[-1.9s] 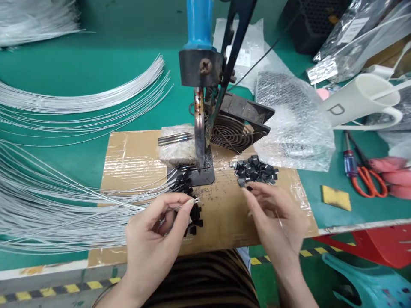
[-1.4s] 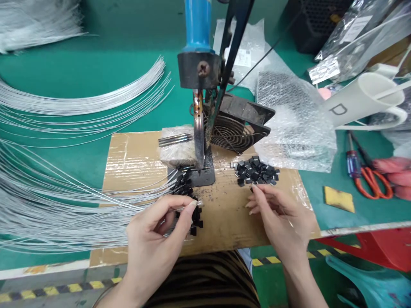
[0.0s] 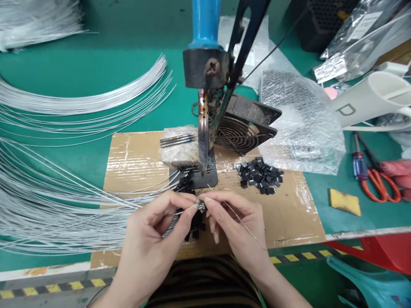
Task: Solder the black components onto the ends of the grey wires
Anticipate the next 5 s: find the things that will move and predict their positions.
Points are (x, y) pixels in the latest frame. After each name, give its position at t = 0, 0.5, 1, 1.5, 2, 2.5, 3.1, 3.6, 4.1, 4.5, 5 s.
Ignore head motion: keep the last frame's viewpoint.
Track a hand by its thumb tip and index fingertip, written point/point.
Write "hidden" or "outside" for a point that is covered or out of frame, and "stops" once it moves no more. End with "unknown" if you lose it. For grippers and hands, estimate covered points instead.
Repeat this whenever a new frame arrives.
pair of grey wires: (93, 188) (95, 188) (99, 181) (100, 175) (99, 171) (99, 170) (95, 168) (93, 169) stops
small black component: (202, 206) (206, 203) (204, 190) (206, 181) stops
thin silver solder wire: (236, 216) (235, 214) (237, 207) (237, 214) (237, 210) (239, 210) (240, 211) (239, 212) (236, 217) stops
left hand: (196, 209)/(200, 216) (196, 205)/(199, 212) (196, 192)/(197, 198) (196, 186)/(198, 191) (193, 180)/(196, 185) stops
right hand: (206, 202)/(200, 201) (217, 198)/(203, 195) (234, 199)/(223, 172) (222, 193)/(223, 202) (217, 188)/(222, 198) (218, 190)/(224, 199) (218, 189)/(224, 200) (218, 190)/(224, 201) (213, 195)/(219, 202) stops

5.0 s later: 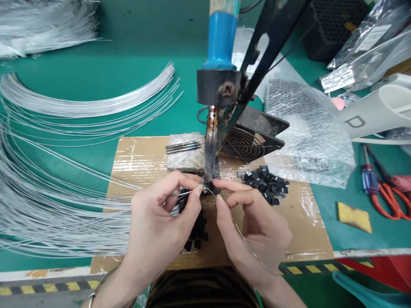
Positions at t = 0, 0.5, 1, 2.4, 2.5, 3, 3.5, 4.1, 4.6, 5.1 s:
thin silver solder wire: (240, 232) (240, 232) (235, 237) (235, 240) (235, 240) (234, 239) (234, 238) (234, 237) (234, 237) (241, 237)
right hand: (217, 206)/(222, 212) (218, 207)/(222, 213) (220, 202)/(220, 209) (219, 201)/(218, 206) (219, 201)/(217, 208) (219, 201)/(217, 208) (219, 201)/(217, 206) (219, 200)/(217, 207) (217, 199)/(215, 203) (220, 204)/(221, 209)

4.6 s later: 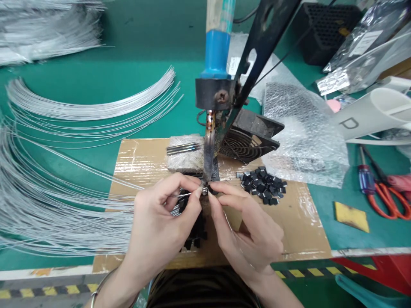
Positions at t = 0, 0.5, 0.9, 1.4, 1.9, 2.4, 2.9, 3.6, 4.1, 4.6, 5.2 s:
pair of grey wires: (103, 176) (102, 178) (97, 187) (64, 190) hidden hidden hidden hidden hidden hidden hidden
small black component: (208, 189) (208, 191) (198, 195) (165, 183) (163, 211) (163, 211) (163, 211) (163, 211) hidden hidden hidden
thin silver solder wire: (232, 234) (239, 234) (305, 202) (302, 210) (308, 213) (306, 214) (288, 241) (288, 245) (248, 252) (241, 248) (233, 249)
pair of grey wires: hidden hidden hidden hidden hidden (70, 133) (28, 187) (57, 143) (63, 188) (69, 193) (76, 191)
left hand: (197, 191)/(202, 196) (198, 193)/(202, 198) (185, 198)/(189, 203) (171, 202)/(175, 201) (144, 130)/(140, 129) (133, 108)/(128, 110) (144, 223)/(137, 244) (129, 112)/(131, 117) (164, 225)/(156, 239) (161, 222)/(155, 238) (188, 230)/(190, 231)
right hand: (216, 198)/(214, 202) (219, 203)/(220, 207) (342, 198)/(286, 183) (333, 202)/(280, 192) (326, 201)/(284, 195) (317, 198)/(284, 197) (285, 214)/(261, 216) (263, 213)/(252, 218) (217, 233)/(210, 245) (201, 223)/(206, 238) (202, 229)/(204, 241)

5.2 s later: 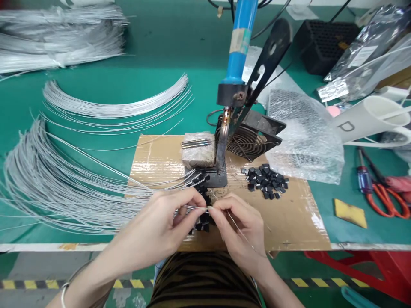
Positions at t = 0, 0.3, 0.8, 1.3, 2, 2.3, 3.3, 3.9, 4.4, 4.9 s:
thin silver solder wire: (239, 228) (250, 212) (247, 217) (245, 214) (246, 215) (241, 209) stops
pair of grey wires: (112, 170) (116, 174) (122, 173) (119, 179) (129, 171) (132, 170) (132, 170) (130, 171) stops
left hand: (200, 210)/(201, 214) (204, 198)/(198, 208) (202, 197)/(198, 204) (187, 201)/(188, 198) (205, 190)/(200, 198) (206, 193)/(203, 199) (207, 198)/(205, 207) stops
right hand: (212, 212)/(213, 222) (230, 195)/(228, 208) (222, 196)/(209, 197) (220, 194)/(208, 193) (224, 192)/(211, 191) (216, 193)/(208, 191) (217, 195)/(215, 205) stops

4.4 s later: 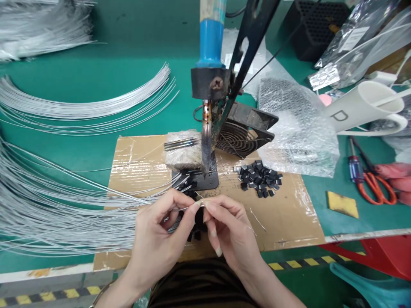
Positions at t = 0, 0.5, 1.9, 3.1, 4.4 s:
right hand: (208, 202)/(203, 211) (209, 203)/(204, 213) (211, 202)/(202, 203) (209, 207)/(208, 216) (210, 205)/(206, 210)

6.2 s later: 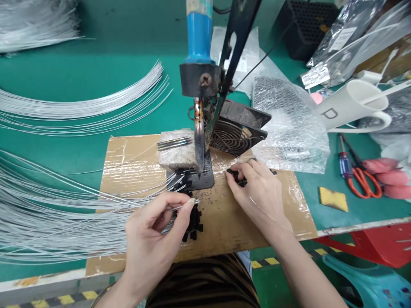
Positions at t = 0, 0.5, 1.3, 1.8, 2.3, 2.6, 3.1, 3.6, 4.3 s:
thin silver solder wire: (263, 211) (263, 213) (235, 212) (243, 219) (233, 219) (241, 213) (243, 209) stops
pair of grey wires: (90, 193) (92, 193) (94, 190) (95, 187) (96, 182) (97, 179) (97, 177) (96, 175) (91, 174)
small black component: (229, 172) (226, 199) (200, 206) (204, 201) (199, 190) (204, 183) (202, 179) stops
left hand: (187, 205)/(187, 207) (186, 206)/(187, 211) (195, 205)/(198, 214) (194, 202)/(195, 209) (192, 191)/(194, 198) (193, 186)/(193, 193) (192, 181)/(193, 186) stops
right hand: (231, 171)/(232, 172) (228, 195)/(228, 192) (204, 201)/(202, 202) (223, 195)/(204, 192) (216, 199)/(215, 200) (217, 192)/(222, 204) (214, 186)/(223, 200) stops

